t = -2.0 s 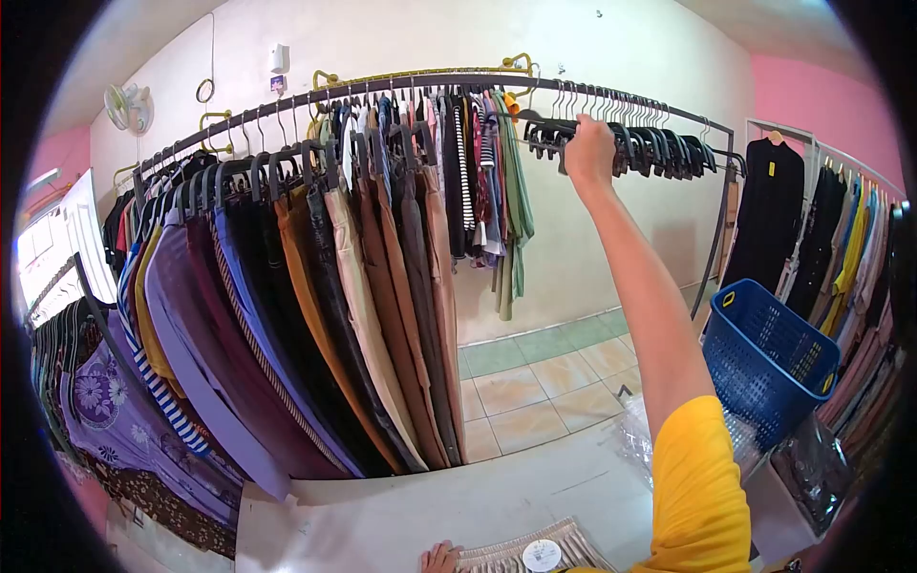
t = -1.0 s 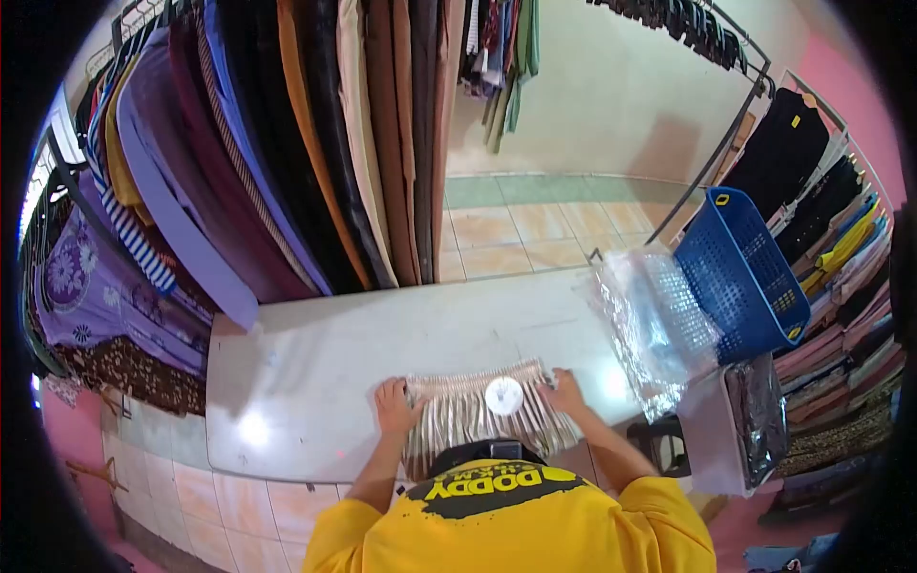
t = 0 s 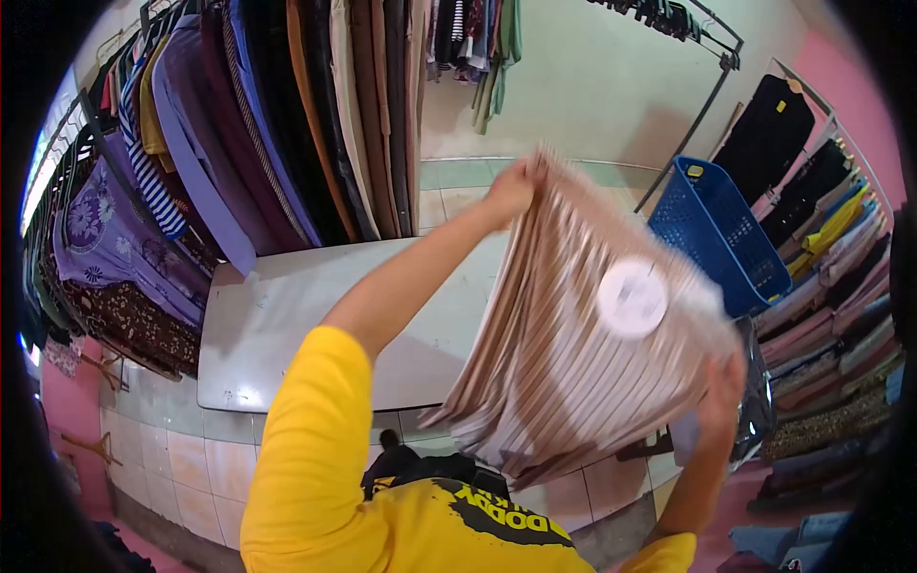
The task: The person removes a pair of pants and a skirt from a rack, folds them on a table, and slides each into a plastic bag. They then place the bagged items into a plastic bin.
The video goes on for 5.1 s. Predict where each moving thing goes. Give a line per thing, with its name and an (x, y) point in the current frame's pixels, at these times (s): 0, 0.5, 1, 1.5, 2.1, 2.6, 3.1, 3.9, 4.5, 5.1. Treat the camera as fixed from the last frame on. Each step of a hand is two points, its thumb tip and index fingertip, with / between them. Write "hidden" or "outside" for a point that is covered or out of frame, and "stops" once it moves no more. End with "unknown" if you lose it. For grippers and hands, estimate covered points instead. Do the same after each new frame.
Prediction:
champagne pleated satin skirt: (580, 329) (313, 267) (353, 328) (294, 263) (277, 126) (325, 288) (320, 203) (379, 316) (379, 320) (398, 302)
left hand: (539, 165)/(536, 163) (269, 117)/(286, 129) (277, 346)/(287, 333) (203, 177)/(205, 166) (125, 109)/(120, 100) (190, 284)/(195, 278) (198, 196)/(199, 188) (224, 354)/(226, 353) (215, 385)/(223, 378) (222, 340)/(219, 344)
right hand: (707, 356)/(714, 327) (246, 348)/(242, 311) (291, 352)/(292, 340) (484, 350)/(484, 337) (731, 85)/(747, 67) (464, 363)/(483, 319) (512, 207)/(520, 185) (561, 427)/(554, 421) (588, 441)/(594, 433) (562, 283)/(573, 262)

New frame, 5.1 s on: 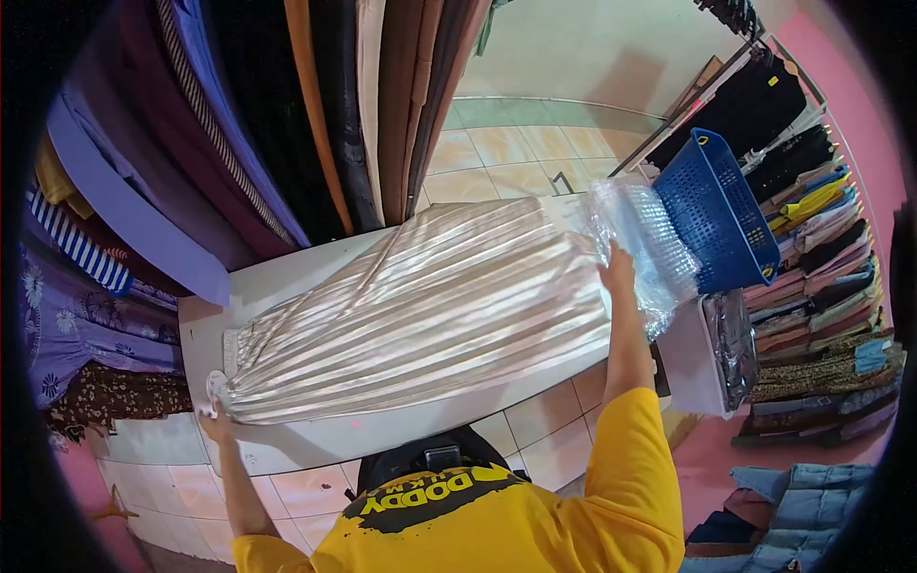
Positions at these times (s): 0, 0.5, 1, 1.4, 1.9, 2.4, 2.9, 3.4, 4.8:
champagne pleated satin skirt: (437, 312) (401, 320) (403, 321) (403, 323) (403, 321) (430, 336) (444, 336) (449, 351) (442, 353)
left hand: (217, 394)/(212, 395) (224, 412)/(214, 418) (253, 368)/(242, 346) (235, 381)/(228, 371) (219, 376)/(214, 364) (234, 421)/(229, 404) (213, 418)/(213, 406) (230, 431)/(230, 423) (230, 436)/(222, 426)
right hand: (600, 267)/(611, 245) (564, 349)/(583, 325) (405, 264)/(394, 254) (376, 314)/(365, 305) (549, 205)/(551, 201) (577, 308)/(583, 291) (620, 288)/(618, 287) (604, 359)/(599, 352) (585, 334)/(595, 306)

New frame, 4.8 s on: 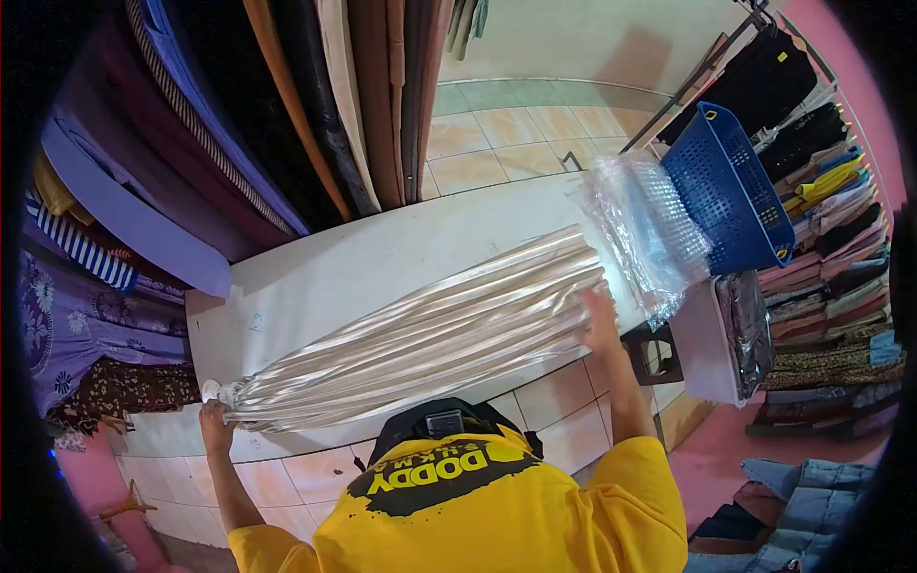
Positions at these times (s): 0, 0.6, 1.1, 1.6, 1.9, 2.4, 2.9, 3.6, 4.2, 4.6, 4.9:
champagne pleated satin skirt: (437, 337) (422, 334) (427, 333) (431, 333) (433, 340) (421, 345) (425, 341) (404, 349) (412, 349) (394, 355) (384, 355)
left hand: (234, 422)/(226, 412) (212, 394)/(210, 394) (228, 398)/(229, 398) (216, 402)/(219, 397) (234, 424)/(237, 417) (235, 430)/(232, 420) (235, 401)/(219, 402) (231, 392)/(239, 382) (234, 399)/(244, 388) (231, 401)/(238, 390) (225, 403)/(228, 391)
right hand: (588, 317)/(598, 287) (595, 291)/(588, 282) (575, 307)/(563, 292) (600, 288)/(584, 273) (592, 332)/(581, 317) (588, 311)/(585, 303) (554, 287)/(569, 266) (521, 339)/(535, 305) (531, 349)/(533, 315) (442, 359)/(462, 329) (354, 389)/(359, 351)

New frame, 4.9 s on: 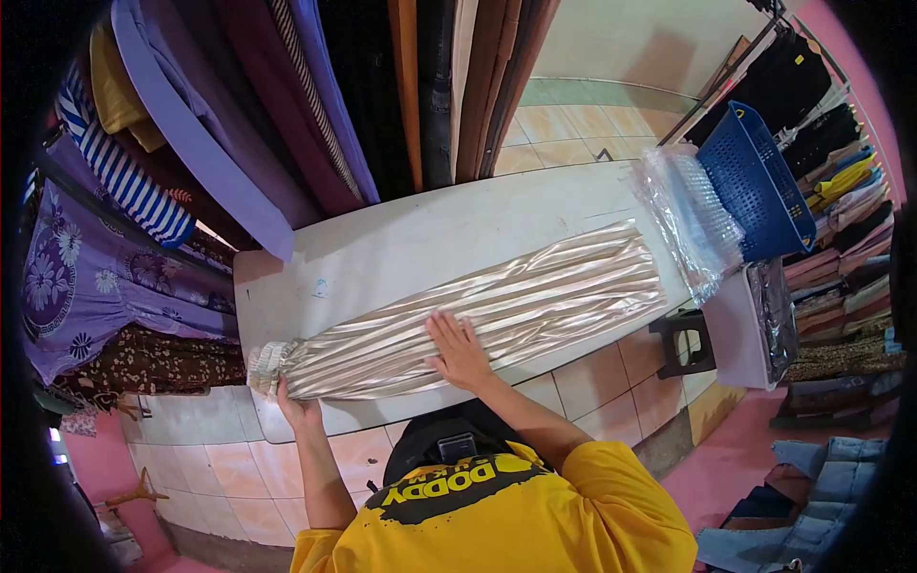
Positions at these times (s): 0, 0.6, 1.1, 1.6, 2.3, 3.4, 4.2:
champagne pleated satin skirt: (466, 318) (520, 301) (525, 300) (530, 300) (530, 300) (537, 297) (545, 294)
left hand: (281, 373)/(283, 361) (454, 365)/(449, 327) (454, 364)/(445, 328) (440, 348)/(422, 320) (424, 334)/(397, 323) (434, 336)/(403, 323) (431, 332)/(427, 321)
right hand: (433, 354)/(442, 313) (567, 292)/(535, 290) (568, 298)/(564, 290) (587, 299)/(612, 283) (572, 309)/(576, 282) (509, 304)/(522, 265) (513, 371)/(513, 311)

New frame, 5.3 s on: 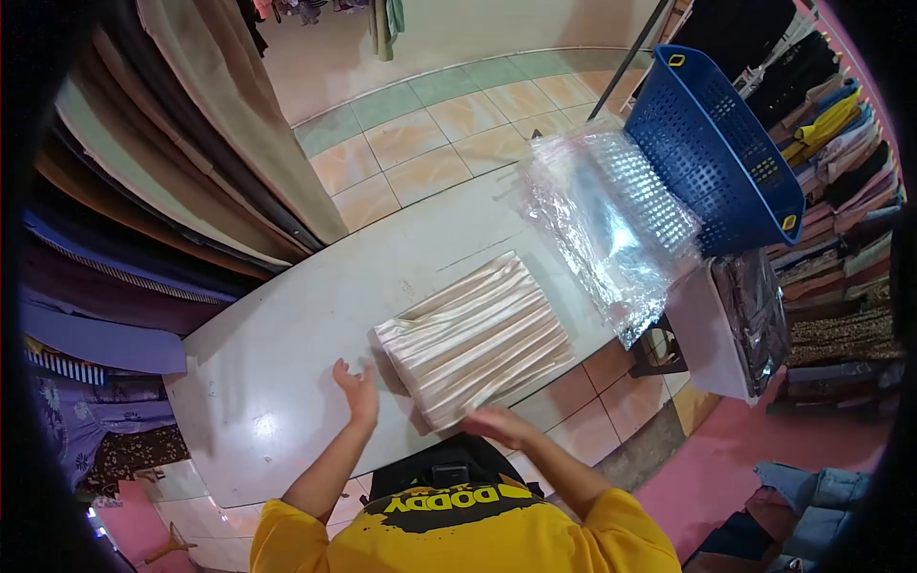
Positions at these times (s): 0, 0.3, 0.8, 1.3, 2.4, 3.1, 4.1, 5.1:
champagne pleated satin skirt: (473, 341) (470, 338) (401, 369) (404, 374) (442, 346) (419, 361) stops
clear plastic bag: hidden hidden hidden hidden (612, 220) (534, 248) (276, 389) (256, 412)
left hand: (368, 364)/(341, 358) (447, 369)/(424, 334) (365, 396)/(344, 362) (361, 405)/(338, 381) (404, 381)/(392, 349) (511, 374)/(465, 311) (244, 433)/(232, 418) (281, 433)/(277, 412)
right hand: (475, 395)/(464, 396) (527, 308)/(542, 291) (454, 349)/(473, 320) (462, 344)/(479, 335) (596, 272)/(609, 255) (487, 283)/(474, 284) (334, 419)/(327, 389) (335, 421)/(314, 403)

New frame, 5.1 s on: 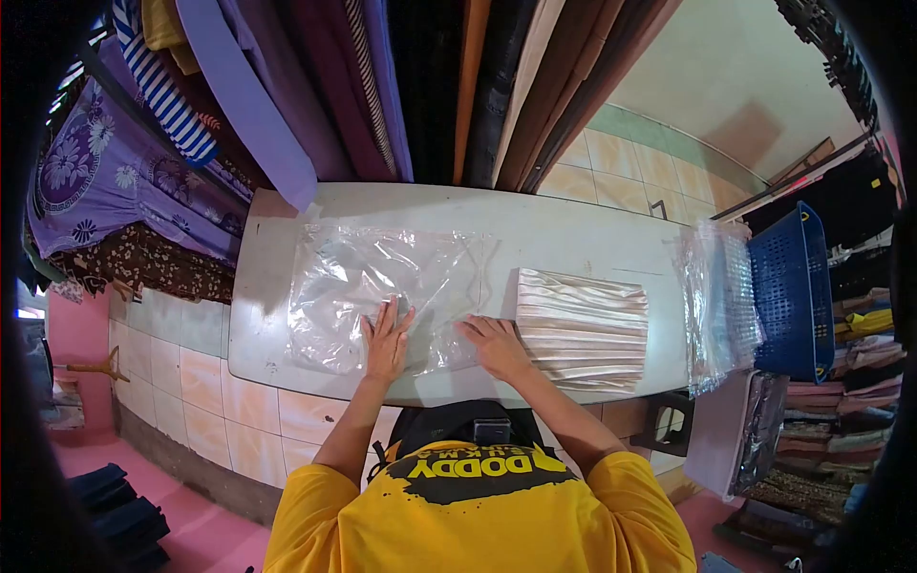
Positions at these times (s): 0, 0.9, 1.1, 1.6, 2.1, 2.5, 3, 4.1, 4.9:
champagne pleated satin skirt: (580, 329) (584, 330) (575, 333) (583, 358) (578, 334) (571, 335) (586, 327) (571, 334) (586, 334)
clear plastic bag: (387, 298) (395, 303) (415, 293) (471, 285) (481, 279) (489, 271) (481, 271) (491, 277) (569, 287)
left hand: (409, 332)/(412, 310) (463, 349)/(445, 321) (482, 349)/(471, 324) (512, 345)/(512, 321) (534, 350)/(541, 324) (508, 344)/(504, 317) (506, 354)/(475, 343) (514, 358)/(508, 357) (542, 354)/(537, 351)
right hand: (475, 346)/(465, 320) (518, 315)/(515, 289) (562, 320)/(575, 274) (595, 338)/(587, 327) (584, 307)/(576, 298) (588, 293)/(579, 290) (568, 365)/(571, 327) (581, 263)/(580, 258) (627, 353)/(631, 341)

